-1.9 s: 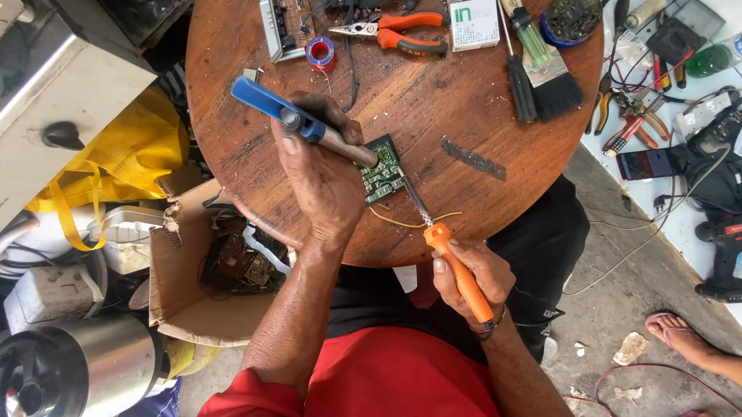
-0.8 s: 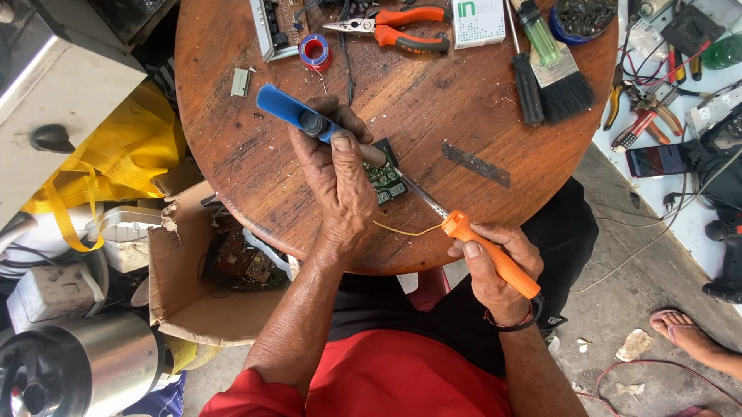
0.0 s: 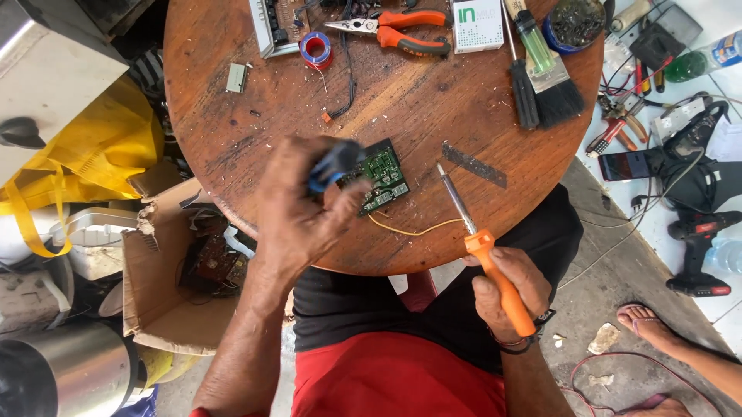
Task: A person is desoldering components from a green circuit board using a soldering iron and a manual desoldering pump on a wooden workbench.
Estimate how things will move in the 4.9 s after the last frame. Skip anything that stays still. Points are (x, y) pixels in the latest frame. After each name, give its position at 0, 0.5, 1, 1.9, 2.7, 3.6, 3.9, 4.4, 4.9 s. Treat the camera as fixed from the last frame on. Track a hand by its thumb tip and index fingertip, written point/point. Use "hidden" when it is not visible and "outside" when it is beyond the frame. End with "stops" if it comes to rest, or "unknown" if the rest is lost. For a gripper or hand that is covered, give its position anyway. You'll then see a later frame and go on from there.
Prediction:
orange soldering iron: (482, 249) (488, 274) (492, 284) (532, 301) (482, 283) (471, 280) (459, 277) (455, 274) (462, 265)
blue and silver desoldering pump: (330, 169) (346, 197) (316, 257) (314, 272) (339, 230) (314, 197) (328, 197) (329, 199) (328, 205)
green circuit board with yellow wires: (376, 177) (367, 175) (363, 204) (364, 221) (374, 218) (373, 193) stops
left hand: (368, 187)/(342, 148) (374, 216)/(344, 160) (371, 254)/(306, 207) (375, 276)/(313, 223) (361, 251)/(351, 186) (344, 205)/(328, 167) (381, 235)/(329, 162) (376, 234)/(323, 165) (380, 235)/(318, 167)
right hand: (473, 275)/(493, 252) (481, 304)/(497, 282) (486, 315)/(500, 290) (527, 327)/(546, 311) (481, 300)/(492, 284) (473, 295)/(483, 282) (457, 290)/(469, 279) (451, 288)/(463, 274) (469, 275)/(475, 264)

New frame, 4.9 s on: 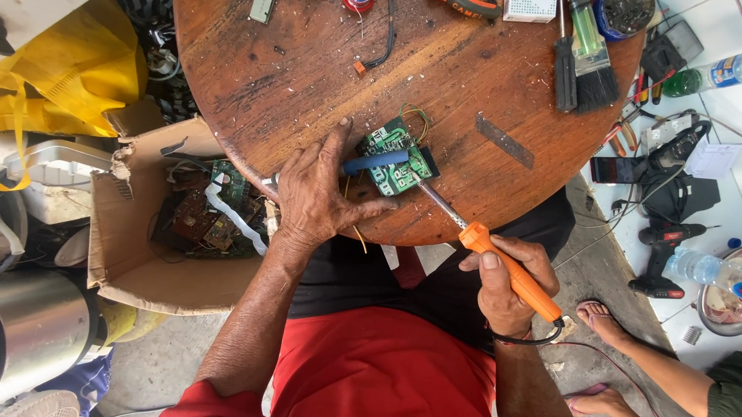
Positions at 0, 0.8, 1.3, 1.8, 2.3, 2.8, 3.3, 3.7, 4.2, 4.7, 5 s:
orange soldering iron: (480, 242) (481, 237) (475, 240) (474, 246) (471, 244) (468, 244) (467, 245) (467, 241) (478, 244) (679, 72) (708, 74)
right hand: (488, 253)/(493, 242) (489, 249)/(495, 239) (477, 253)/(486, 244) (474, 261)/(485, 250) (466, 255)/(476, 245) (465, 257)/(477, 245) (462, 256)/(475, 245) (461, 252)/(474, 240) (472, 252)/(484, 244) (681, 65)/(693, 65) (740, 65)/(715, 84)

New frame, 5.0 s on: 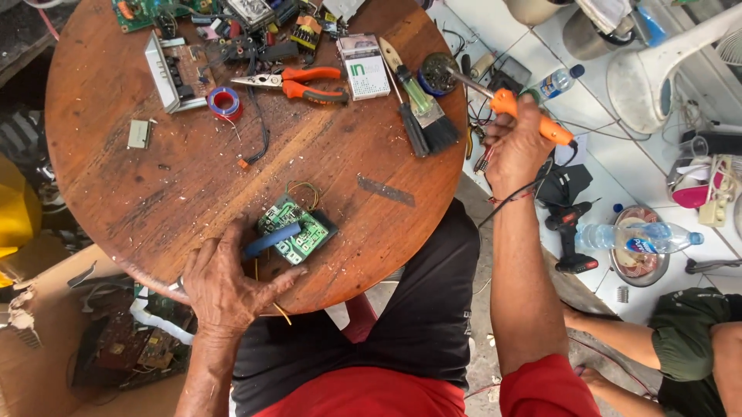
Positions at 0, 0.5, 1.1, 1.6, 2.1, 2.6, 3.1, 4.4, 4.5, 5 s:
orange soldering iron: (509, 105) (510, 121) (493, 118) (469, 112) (464, 113) (411, 285) (375, 305) stops
blue and silver desoldering pump: (249, 249) (247, 250) (246, 251) (246, 251) (245, 257) stops
green circuit board with yellow wires: (294, 229) (296, 230) (296, 231) (296, 230) (291, 232) (281, 232) (280, 239) (282, 232) stops
left hand: (301, 272)/(246, 218) (298, 270)/(241, 221) (300, 273)/(245, 224) (299, 273)/(242, 222) (293, 272)/(225, 228) (301, 272)/(223, 230) (300, 274)/(221, 225) stops
right hand: (523, 96)/(517, 110) (532, 116)/(523, 131) (500, 120)/(500, 115) (465, 133)/(470, 121) (462, 131)/(466, 124) (419, 312)/(437, 304) (383, 327)/(385, 326) (380, 332)/(383, 332) stops

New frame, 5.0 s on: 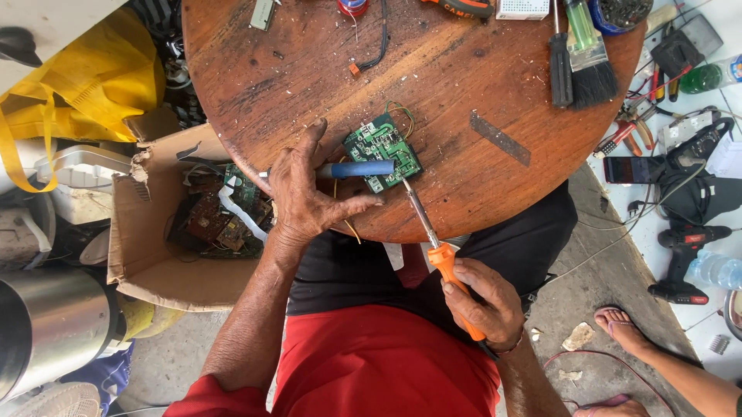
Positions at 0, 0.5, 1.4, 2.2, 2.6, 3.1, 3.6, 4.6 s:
orange soldering iron: (443, 259) (446, 260) (466, 245) stops
blue and silver desoldering pump: (329, 170) (330, 171) (330, 170) (330, 170) (321, 187) (270, 189) (325, 162) (331, 159)
left hand: (380, 203)/(321, 127) (380, 202)/(321, 128) (376, 197)/(322, 124) (382, 199)/(339, 125) (372, 210)/(341, 153) (271, 211)/(301, 176) (315, 180)/(332, 136) (378, 151)/(345, 126)
right hand: (446, 286)/(445, 287) (447, 282)/(449, 287) (467, 272)/(482, 263) (477, 266)/(494, 254) (473, 265)/(488, 253) stops

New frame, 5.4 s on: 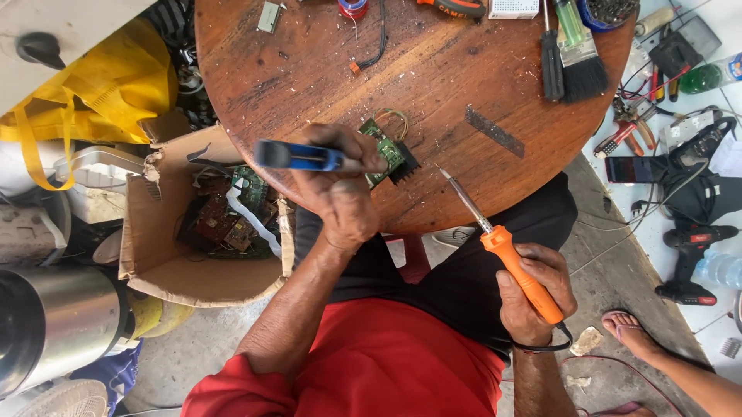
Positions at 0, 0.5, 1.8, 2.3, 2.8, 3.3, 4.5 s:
orange soldering iron: (501, 244) (459, 241) (490, 239) (484, 245) (489, 244) (496, 249) (494, 254)
blue and silver desoldering pump: (320, 159) (304, 168) (296, 147) (292, 150) (191, 122) (198, 80) (210, 91)
green circuit board with yellow wires: (383, 153) (362, 153) stops
left hand: (343, 184)/(332, 134) (300, 177)/(337, 164) (262, 112)/(276, 116) (258, 113)/(277, 122) (99, 104)/(203, 112) (117, 52)/(153, 26) (116, 64)/(181, 54)
right hand: (502, 274)/(522, 266) (462, 272)/(480, 265) (499, 268)/(515, 247) (510, 286)/(510, 260) (511, 281)/(514, 258) (518, 288)/(522, 264) (516, 293)/(519, 268)

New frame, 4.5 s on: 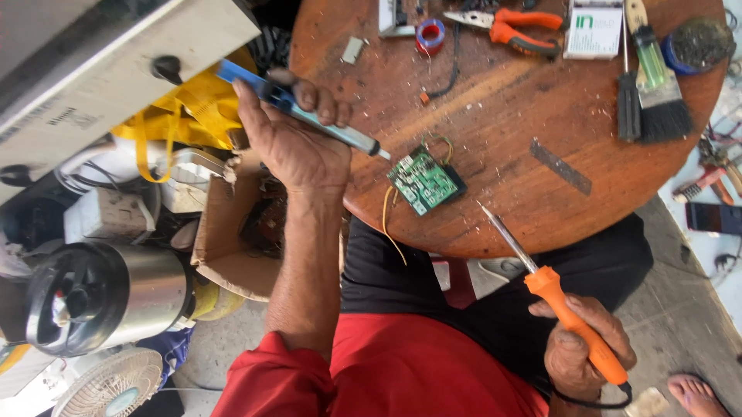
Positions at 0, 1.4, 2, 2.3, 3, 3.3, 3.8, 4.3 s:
orange soldering iron: (547, 287) (521, 282) (501, 279) (503, 275) (511, 270) (514, 272) (509, 273) (508, 271)
blue and silver desoldering pump: (304, 111) (299, 119) (327, 149) (395, 154) (407, 181) stops
left hand: (238, 87)/(287, 80) (281, 121)/(274, 86) (356, 149)/(326, 122) (416, 164)/(403, 144) (437, 216)/(410, 154) stops
right hand: (569, 331)/(574, 305) (532, 327)/(539, 298) (504, 321)/(521, 294) (508, 313)/(519, 289) (521, 306)/(528, 281) (528, 308)/(533, 285) (517, 307)/(527, 288) (521, 305)/(527, 286)

